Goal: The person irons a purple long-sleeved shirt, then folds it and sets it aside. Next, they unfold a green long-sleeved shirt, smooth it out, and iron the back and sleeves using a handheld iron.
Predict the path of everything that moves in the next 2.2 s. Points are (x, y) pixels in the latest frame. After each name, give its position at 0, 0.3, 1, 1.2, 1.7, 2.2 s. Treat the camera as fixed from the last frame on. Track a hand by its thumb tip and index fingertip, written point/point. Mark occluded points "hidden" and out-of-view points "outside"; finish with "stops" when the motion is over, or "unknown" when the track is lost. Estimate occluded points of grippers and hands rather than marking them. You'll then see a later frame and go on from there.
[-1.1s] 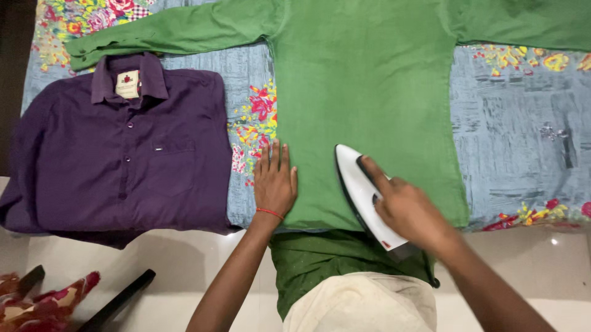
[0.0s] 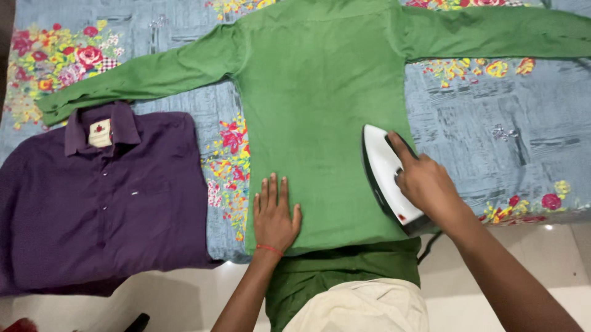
white and black clothes iron: (393, 181) (446, 180) (323, 113) (332, 113) (384, 97) (425, 102)
left hand: (297, 205)/(282, 177) (296, 203)/(282, 175) (297, 116)/(285, 92) (297, 115)/(281, 92) (318, 108)/(307, 81) (353, 111)/(343, 86)
right hand: (402, 175)/(395, 133) (453, 176)/(458, 131) (329, 102)/(310, 70) (341, 102)/(323, 71) (393, 83)/(385, 46) (435, 90)/(433, 51)

